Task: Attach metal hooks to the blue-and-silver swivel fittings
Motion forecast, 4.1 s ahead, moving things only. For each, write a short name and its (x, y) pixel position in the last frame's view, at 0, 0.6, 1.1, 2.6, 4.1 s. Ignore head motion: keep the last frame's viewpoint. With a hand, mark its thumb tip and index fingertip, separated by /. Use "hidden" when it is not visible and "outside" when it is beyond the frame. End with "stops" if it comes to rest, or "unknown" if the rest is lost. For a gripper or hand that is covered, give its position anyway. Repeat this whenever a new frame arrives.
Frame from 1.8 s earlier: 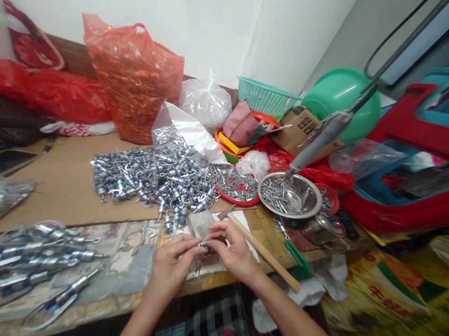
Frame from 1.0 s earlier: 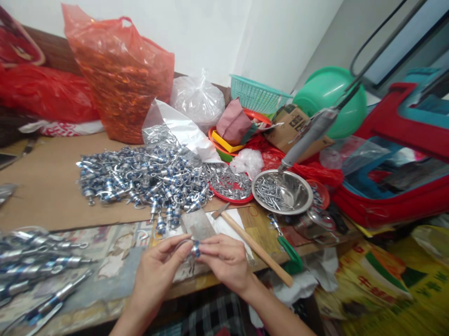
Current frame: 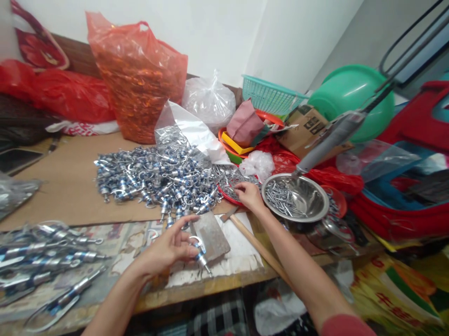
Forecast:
wooden-handled hammer: (258, 246) (258, 246) (258, 246) (249, 236) (250, 241)
blue-and-silver swivel fitting: (201, 256) (198, 256) (197, 256) (202, 256) (198, 243)
left hand: (202, 250)/(200, 219) (198, 252)/(199, 219) (198, 251)/(199, 220) (201, 248)/(200, 238) (201, 248)/(203, 237)
right hand: (234, 191)/(231, 190) (205, 244)/(197, 246) (208, 262)/(197, 249) (239, 232)/(234, 220) (207, 245)/(204, 220)

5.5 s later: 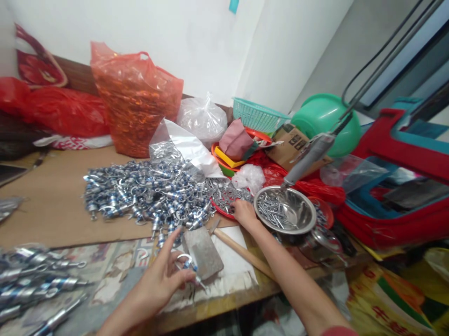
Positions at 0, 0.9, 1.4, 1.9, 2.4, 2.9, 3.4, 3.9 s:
wooden-handled hammer: (242, 251) (242, 251) (242, 251) (252, 255) (246, 281) (245, 245) stops
blue-and-silver swivel fitting: (192, 272) (192, 272) (193, 274) (193, 274) (191, 276) (195, 269) (199, 269) (192, 259)
left hand: (195, 265)/(180, 229) (189, 268)/(185, 228) (189, 267)/(185, 228) (190, 268)/(185, 228) (190, 266)/(185, 228) (191, 266)/(194, 263) (190, 265)/(196, 267) (192, 266)/(194, 248)
right hand: (234, 209)/(229, 207) (199, 262)/(188, 258) (219, 273)/(208, 250) (245, 253)/(239, 237) (243, 274)/(224, 258) (234, 211)/(230, 209) (236, 203)/(233, 204) (199, 261)/(194, 257)

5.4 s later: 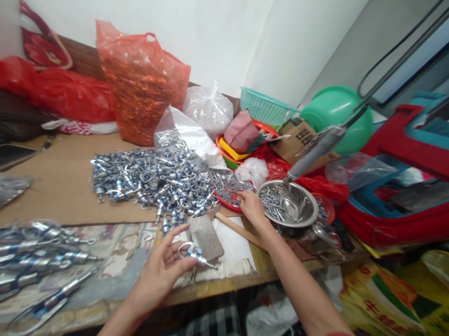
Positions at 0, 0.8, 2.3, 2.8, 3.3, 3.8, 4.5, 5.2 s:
wooden-handled hammer: (246, 234) (246, 234) (246, 234) (246, 234) (246, 234) (246, 234) (246, 234) (223, 246)
left hand: (196, 255)/(188, 227) (199, 258)/(199, 225) (196, 256)/(189, 219) stops
right hand: (238, 199)/(234, 198) (217, 228)/(220, 226) (214, 242)/(212, 238) (207, 249)/(198, 251) (201, 246)/(195, 232) (204, 247)/(200, 233) (224, 226)/(220, 219) (213, 245)/(215, 229)

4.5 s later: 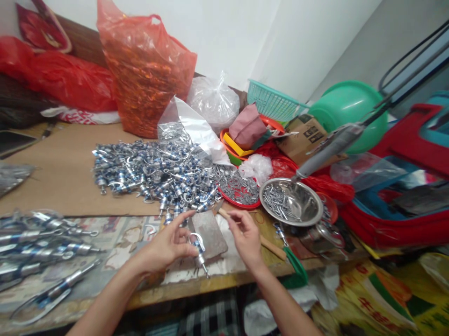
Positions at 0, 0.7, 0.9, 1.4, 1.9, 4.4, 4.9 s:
wooden-handled hammer: (251, 233) (230, 243) (220, 249) (216, 250) (265, 277) (251, 247) (251, 247)
blue-and-silver swivel fitting: (201, 257) (198, 256) (199, 255) (199, 255) (200, 256) (166, 251) (166, 251)
loose silver swivel with eyelet: hidden hidden hidden hidden hidden (68, 231) outside
right hand: (227, 222)/(223, 215) (217, 241)/(218, 225) (209, 245)/(210, 226) (207, 245)/(209, 224) (248, 273)/(238, 247) unknown

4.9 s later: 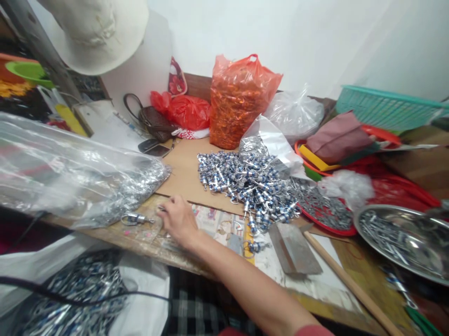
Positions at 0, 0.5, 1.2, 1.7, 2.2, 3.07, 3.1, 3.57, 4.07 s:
blue-and-silver swivel fitting: (256, 247) (256, 247) (267, 248) (302, 258) (305, 255) (307, 257) (308, 258) (298, 260) (294, 270)

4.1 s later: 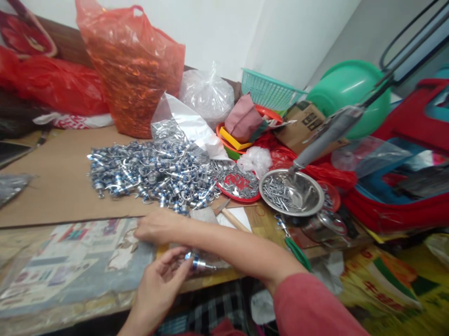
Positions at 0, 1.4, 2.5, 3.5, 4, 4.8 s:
wooden-handled hammer: (240, 226) (240, 226) (240, 226) (240, 226) (240, 226) (257, 247)
blue-and-silver swivel fitting: (195, 262) (198, 247) stops
left hand: (196, 259)/(189, 253) (199, 236)/(188, 221) (195, 241)/(187, 221) stops
right hand: (142, 234)/(145, 238) (237, 185)/(233, 183) (216, 236)/(201, 234) (202, 238)/(197, 242) (197, 236)/(196, 232) (247, 249)/(234, 227)

